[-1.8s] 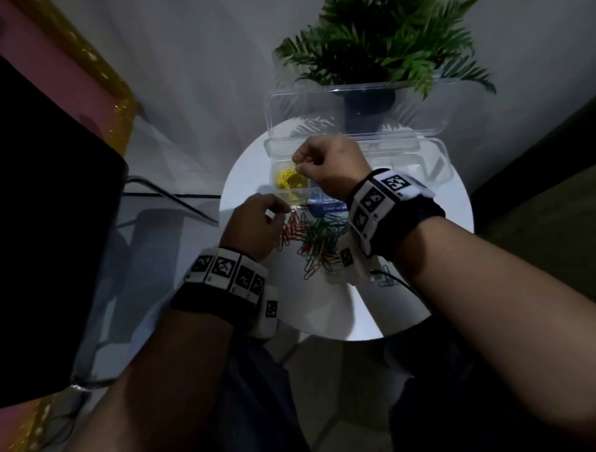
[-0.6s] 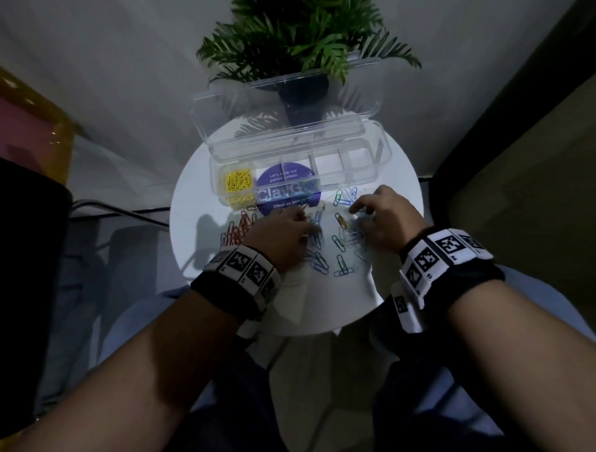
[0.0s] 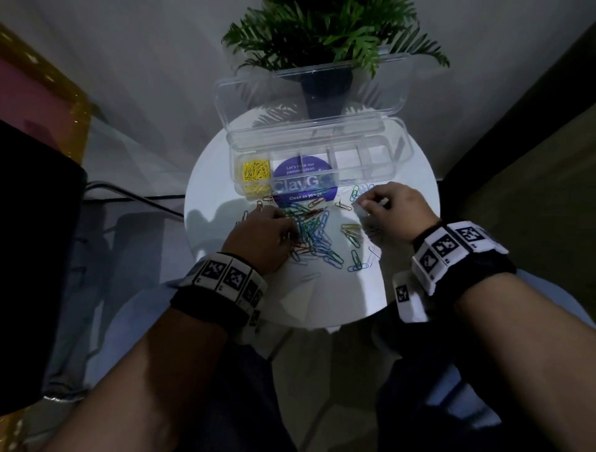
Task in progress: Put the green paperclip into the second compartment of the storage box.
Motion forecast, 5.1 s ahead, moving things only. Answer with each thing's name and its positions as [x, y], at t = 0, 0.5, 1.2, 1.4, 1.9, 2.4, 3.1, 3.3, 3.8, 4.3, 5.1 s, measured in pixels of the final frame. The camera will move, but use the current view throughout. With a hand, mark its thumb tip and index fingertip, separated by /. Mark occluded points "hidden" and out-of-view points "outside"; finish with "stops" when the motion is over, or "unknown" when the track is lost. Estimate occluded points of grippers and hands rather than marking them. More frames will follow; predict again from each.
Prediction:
yellow paperclip: [351, 233] [351, 233] [351, 233] [351, 233] [351, 233] [330, 235] [331, 229] hidden hidden hidden hidden
yellow paperclip: hidden hidden hidden hidden hidden hidden hidden [352, 207] [292, 171] hidden hidden
left hand: [291, 236]/[300, 228] [262, 226]/[272, 219] [254, 235]/[262, 227] [272, 240]/[275, 229] [330, 232]/[339, 222] [320, 229]/[319, 228] [329, 217]/[322, 214] [291, 186]/[288, 186] [230, 185]/[236, 177] [257, 228]/[266, 213] [278, 234]/[297, 222]
right hand: [363, 204]/[359, 206] [354, 225]/[353, 224] [377, 213]/[364, 213] [355, 233]/[353, 231] [351, 234]/[354, 228] [339, 235]/[342, 233] [355, 229]/[350, 228] [354, 214]/[349, 206] [294, 173]/[293, 171] [298, 219]/[292, 211] [310, 240]/[305, 238]

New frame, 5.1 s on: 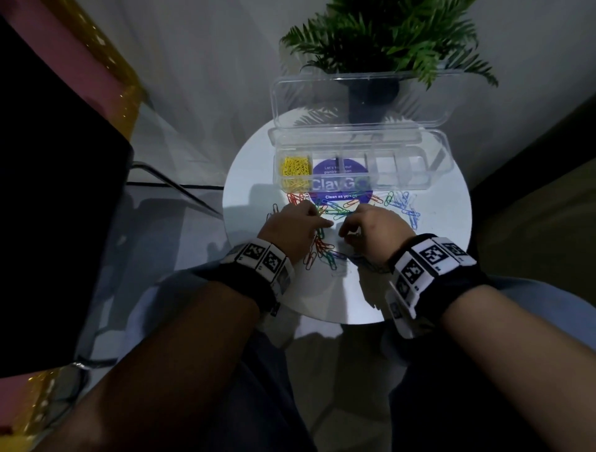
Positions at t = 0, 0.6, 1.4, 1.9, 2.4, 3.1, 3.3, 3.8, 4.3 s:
green paperclip: hidden hidden hidden hidden [359, 195] [345, 169] [352, 206] hidden hidden
left hand: [314, 229]/[332, 220] [306, 215]/[304, 212] [307, 215]/[308, 208] [296, 212]/[299, 211] [311, 206]/[308, 207] [320, 162]/[321, 162] [333, 152]/[336, 152] [321, 217]/[323, 211] [306, 214]/[305, 212]
right hand: [346, 237]/[339, 235] [340, 253]/[342, 258] [340, 214]/[333, 210] [349, 208]/[350, 213] [363, 204]/[360, 196] [353, 162]/[349, 164] [362, 203]/[360, 207] [335, 219]/[348, 215] [345, 216]/[346, 216]

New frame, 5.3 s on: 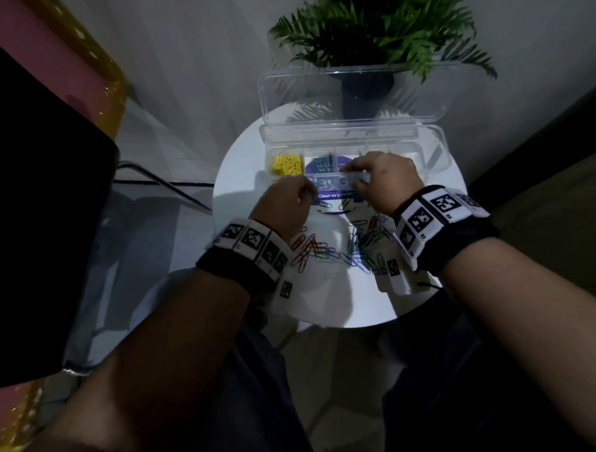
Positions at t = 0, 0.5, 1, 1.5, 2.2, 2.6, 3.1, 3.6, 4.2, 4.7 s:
left hand: [307, 193]/[314, 191] [316, 192]/[321, 191] [300, 229]/[300, 223] [297, 225]/[307, 227] [314, 228]/[312, 228] [315, 222]/[315, 220] [315, 206]/[317, 205] [317, 158]/[323, 154] [287, 212]/[287, 208] [296, 210]/[293, 211]
right hand: [350, 177]/[342, 167] [361, 182]/[360, 185] [357, 213]/[361, 216] [338, 252]/[332, 252] [378, 241]/[371, 232] [377, 265]/[387, 262] [380, 233]/[381, 238] [375, 201]/[374, 190] [322, 148]/[320, 146] [361, 163]/[360, 168]

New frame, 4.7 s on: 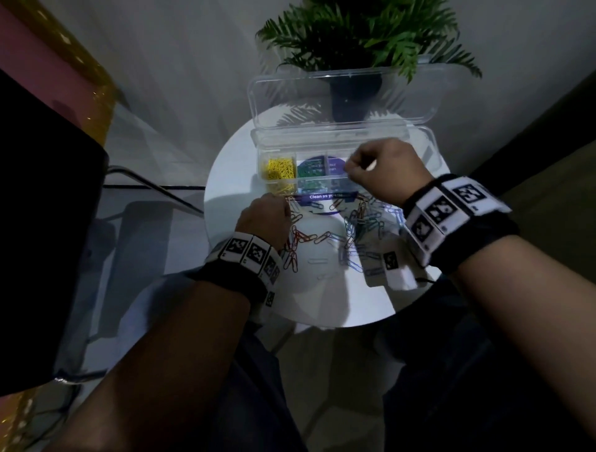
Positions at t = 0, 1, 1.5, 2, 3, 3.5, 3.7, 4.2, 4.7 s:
left hand: [287, 212]/[285, 212] [289, 215]/[287, 212] [306, 203]/[312, 199] [307, 216]/[318, 211] [363, 227]/[356, 224] [318, 174]/[318, 180] [310, 152]/[316, 151] [278, 180]/[284, 176] [326, 221]/[334, 215]
right hand: [350, 163]/[350, 168] [361, 224]/[356, 224] [353, 213]/[358, 219] [357, 235]/[351, 230] [377, 256]/[381, 254] [376, 232]/[377, 237] [367, 218]/[365, 223] [319, 157]/[319, 157] [372, 187]/[373, 190]

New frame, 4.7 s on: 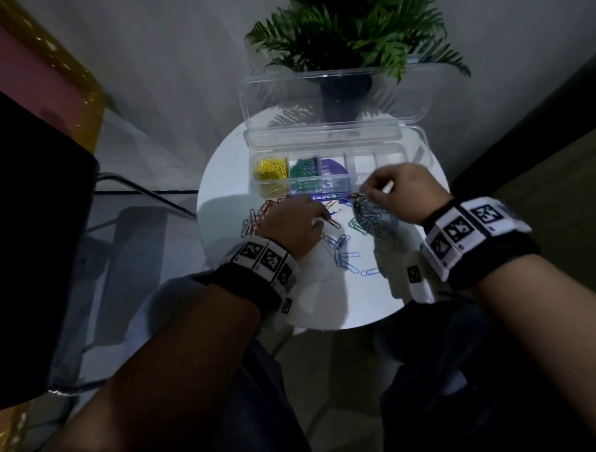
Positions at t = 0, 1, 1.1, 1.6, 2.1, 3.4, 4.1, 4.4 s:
left hand: [320, 223]/[328, 217] [324, 218]/[324, 216] [319, 217]/[321, 215] [304, 210]/[304, 212] [287, 211]/[292, 208] [256, 207]/[262, 205] [241, 219]/[250, 227] [261, 243]/[258, 237]
right hand: [365, 188]/[366, 191] [369, 210]/[358, 205] [360, 225]/[353, 218] [367, 219]/[362, 218] [362, 218]/[362, 217] [339, 233]/[348, 226] [335, 221]/[335, 220] [329, 207]/[324, 208]

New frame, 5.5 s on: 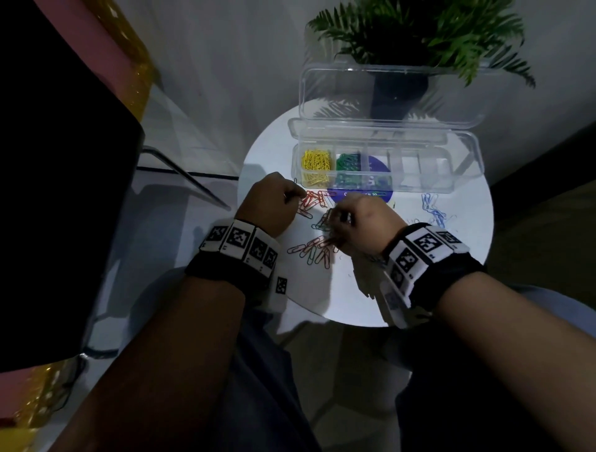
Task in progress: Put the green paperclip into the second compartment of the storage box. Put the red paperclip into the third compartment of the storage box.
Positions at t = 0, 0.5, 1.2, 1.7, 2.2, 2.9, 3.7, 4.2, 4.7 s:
green paperclip: [297, 185] [355, 138] hidden hidden hidden hidden hidden hidden hidden
green paperclip: [331, 228] [377, 203] hidden hidden hidden hidden hidden hidden hidden
green paperclip: hidden hidden hidden hidden hidden [365, 207] [368, 218] [374, 211] [384, 167]
green paperclip: hidden hidden [321, 252] [321, 252] [321, 252] [321, 252] [321, 252] [321, 252] [339, 209]
left hand: [295, 192]/[305, 191] [343, 147]/[349, 142] [280, 191]/[284, 189] [318, 224]/[317, 219] [307, 208]/[309, 208] [307, 218]/[319, 220] [313, 243]/[312, 243] [307, 238]/[303, 236] [315, 238]/[309, 235]
right hand: [331, 219]/[333, 223] [389, 203]/[389, 204] [346, 149]/[351, 135] [357, 192]/[349, 184] [353, 201]/[340, 184] [370, 216]/[370, 212] [385, 217]/[372, 213] [377, 209]/[378, 211] [390, 166]/[383, 163]

